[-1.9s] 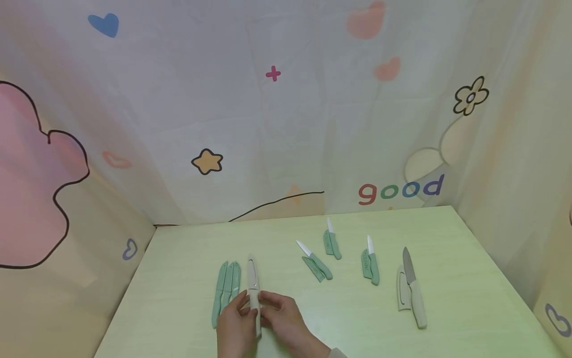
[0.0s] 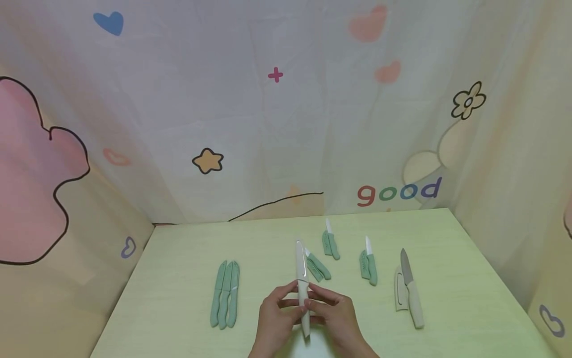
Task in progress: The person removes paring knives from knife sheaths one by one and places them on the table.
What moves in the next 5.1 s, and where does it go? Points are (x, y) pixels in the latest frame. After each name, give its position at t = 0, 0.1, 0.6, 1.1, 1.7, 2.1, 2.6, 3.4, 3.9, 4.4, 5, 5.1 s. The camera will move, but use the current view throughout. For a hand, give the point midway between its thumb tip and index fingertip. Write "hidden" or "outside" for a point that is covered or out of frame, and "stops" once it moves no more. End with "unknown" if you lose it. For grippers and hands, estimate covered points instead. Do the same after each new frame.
cream-handled paring knife: (303, 289) (306, 289) (317, 290) (319, 293) (318, 293) (318, 293) (316, 295) (316, 298) stops
cream knife sheath: (301, 262) (304, 261) (315, 262) (317, 264) (317, 264) (316, 265) (314, 267) stops
left hand: (304, 286) (306, 286) (317, 287) (319, 289) (319, 290) (318, 290) (317, 292) (309, 270) (312, 262) stops
right hand: (307, 284) (310, 284) (321, 286) (323, 288) unknown

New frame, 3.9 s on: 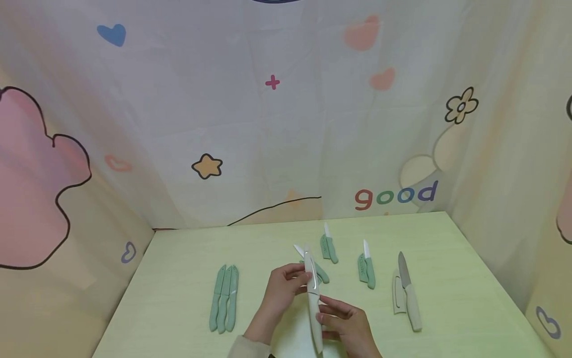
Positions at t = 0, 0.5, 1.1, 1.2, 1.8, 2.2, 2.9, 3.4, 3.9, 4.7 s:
cream-handled paring knife: (314, 302) (314, 303) (314, 304) (314, 304) (313, 307) (313, 309) (312, 315) (311, 322) (310, 327) (312, 328)
cream knife sheath: (311, 272) (311, 273) (311, 273) (311, 273) (310, 270) (309, 270) (307, 269) (304, 266) (299, 262) (290, 263)
left hand: (310, 265) (312, 265) (311, 264) (311, 264) (309, 262) (308, 262) (308, 261) (304, 258) (299, 255) (292, 256)
right hand: (317, 296) (315, 300) (314, 302) (314, 303) (313, 307) (313, 308) (312, 314) (311, 323) (311, 330) (313, 330)

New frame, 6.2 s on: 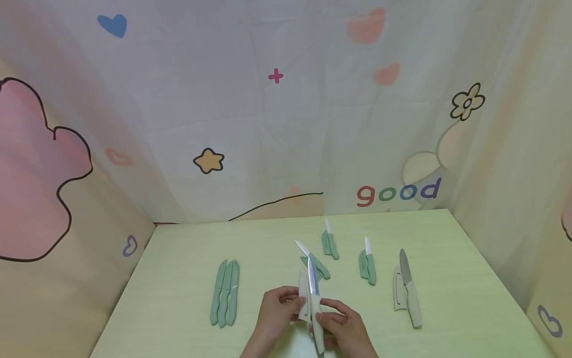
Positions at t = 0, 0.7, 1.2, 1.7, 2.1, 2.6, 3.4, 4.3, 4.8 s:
cream-handled paring knife: (316, 301) (315, 297) (315, 296) (309, 296) (304, 292) (294, 286) (284, 276) (278, 267) (277, 263)
cream knife sheath: (304, 293) (305, 298) (304, 298) (299, 298) (293, 295) (284, 286) (276, 275) (270, 265) (270, 262)
left hand: (305, 287) (307, 290) (306, 292) (301, 293) (294, 288) (285, 283) (278, 271) (271, 264) (271, 259)
right hand: (317, 299) (316, 294) (316, 295) (311, 295) (306, 293) (296, 288) (286, 277) (280, 269) (280, 265)

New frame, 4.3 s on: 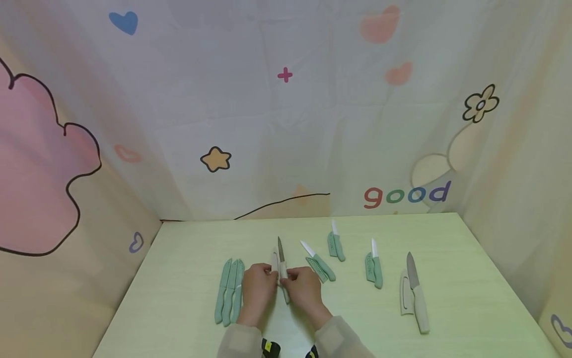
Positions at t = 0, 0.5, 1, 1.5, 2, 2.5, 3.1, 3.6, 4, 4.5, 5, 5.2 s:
cream-handled paring knife: (283, 267) (282, 263) (284, 260) stops
left hand: (276, 264) (276, 259) (276, 257) (277, 253) (277, 253) (273, 259) (258, 273) (252, 284) (250, 285) stops
right hand: (285, 269) (285, 265) (286, 261) (288, 257) (289, 256) (288, 262) (270, 274) (257, 284) (252, 284) (252, 283) stops

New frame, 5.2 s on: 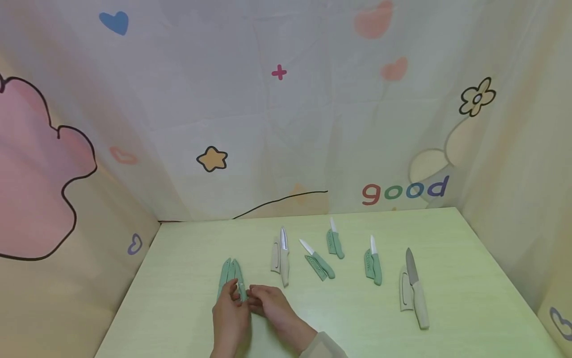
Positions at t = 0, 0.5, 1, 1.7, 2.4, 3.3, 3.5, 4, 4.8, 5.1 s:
green paring knife in a green sheath: (242, 288) (244, 288) (249, 287) (262, 287) (276, 287) (297, 287) (302, 287) (315, 290) (324, 293) (324, 293)
left hand: (246, 282) (246, 282) (252, 278) (267, 279) (279, 278) (300, 279) (305, 279) (316, 281) (324, 284) (324, 284)
right hand: (255, 281) (258, 279) (263, 279) (269, 281) (280, 280) (301, 280) (306, 280) (317, 283) (325, 286) (325, 286)

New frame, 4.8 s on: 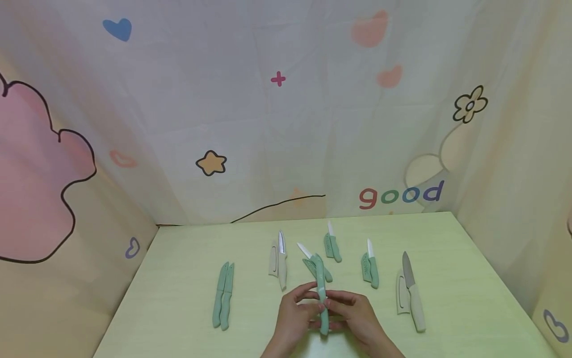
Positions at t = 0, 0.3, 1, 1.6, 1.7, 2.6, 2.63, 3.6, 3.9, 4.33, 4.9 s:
left hand: (322, 287) (322, 287) (322, 289) (316, 279) (315, 275) (318, 268) stops

